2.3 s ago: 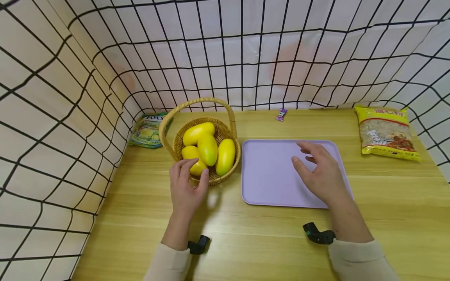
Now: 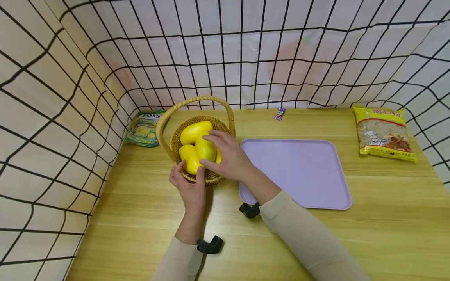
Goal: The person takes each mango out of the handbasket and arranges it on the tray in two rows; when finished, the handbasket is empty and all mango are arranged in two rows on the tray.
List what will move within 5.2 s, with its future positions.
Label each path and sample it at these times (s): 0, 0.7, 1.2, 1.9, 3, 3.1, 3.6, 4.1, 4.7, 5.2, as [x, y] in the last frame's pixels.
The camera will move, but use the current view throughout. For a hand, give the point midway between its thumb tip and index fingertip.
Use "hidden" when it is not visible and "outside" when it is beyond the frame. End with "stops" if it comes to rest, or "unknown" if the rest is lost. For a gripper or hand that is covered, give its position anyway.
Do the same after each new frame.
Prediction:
yellow mango: [205, 149] [206, 148] [205, 148] [205, 149] [205, 148] [206, 146] [212, 141] [227, 144] [264, 135] [272, 136]
right hand: [206, 150] [201, 147] [201, 148] [201, 148] [202, 146] [203, 145] [213, 144] [231, 144] [266, 130] [281, 128]

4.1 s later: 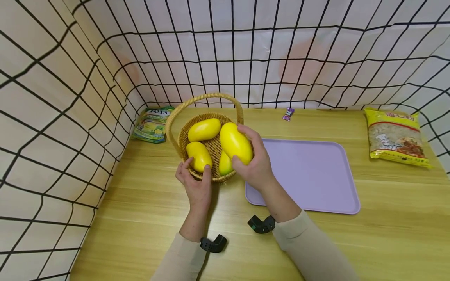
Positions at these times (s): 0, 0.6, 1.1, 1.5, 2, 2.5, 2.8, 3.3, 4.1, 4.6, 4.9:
yellow mango: [236, 144] [273, 135] [281, 136] [270, 142] [261, 147] stops
right hand: [239, 143] [275, 130] [290, 128] [271, 136] [260, 143] [260, 142] [261, 141] [263, 141] [262, 142] [264, 141] [267, 137]

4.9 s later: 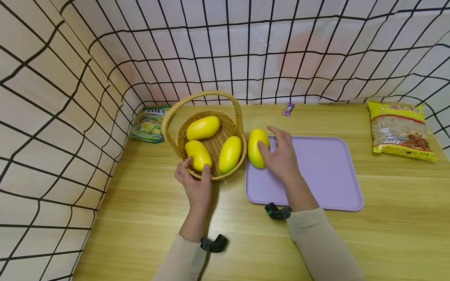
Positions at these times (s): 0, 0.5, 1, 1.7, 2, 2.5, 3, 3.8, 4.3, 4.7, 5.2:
yellow mango: [230, 155] [230, 155] [227, 157] [223, 151] [220, 152] stops
right hand: [266, 135] [241, 144] [222, 151] [219, 144] [217, 141] [217, 142] stops

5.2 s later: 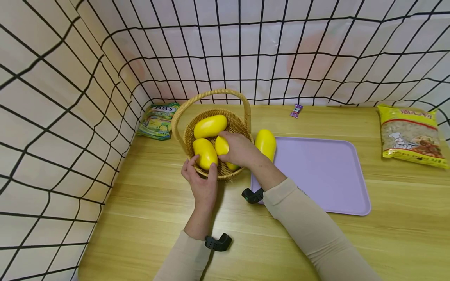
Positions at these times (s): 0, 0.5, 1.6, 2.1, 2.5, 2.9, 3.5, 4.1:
yellow mango: [226, 151] [220, 142] [255, 141] [286, 140] [308, 137] [318, 139] [324, 144] [314, 151]
right hand: [222, 144] [217, 137] [250, 141] [284, 134] [308, 130] [317, 133] [328, 132] [319, 138]

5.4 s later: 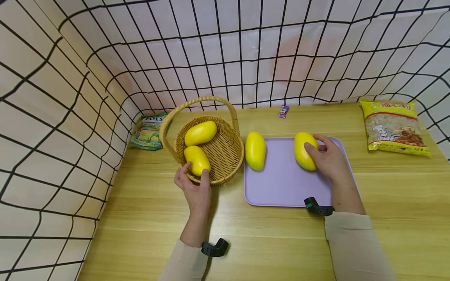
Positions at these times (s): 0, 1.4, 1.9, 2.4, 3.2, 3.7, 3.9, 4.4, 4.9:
right hand: [312, 138] [321, 133] [318, 128] [268, 148] [209, 156] [197, 146] [197, 147] [196, 151] [196, 153]

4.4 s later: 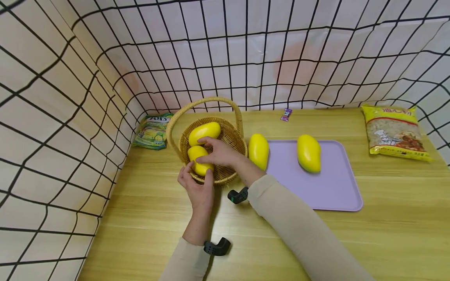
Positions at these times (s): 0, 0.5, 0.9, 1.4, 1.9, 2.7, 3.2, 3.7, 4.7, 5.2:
yellow mango: [200, 160] [200, 160] [200, 159] [200, 160] [200, 160] [202, 153] [209, 142] [227, 140] [272, 150] [270, 170]
right hand: [200, 151] [200, 153] [200, 153] [200, 153] [200, 154] [205, 146] [213, 137] [234, 136] [281, 137] [273, 154]

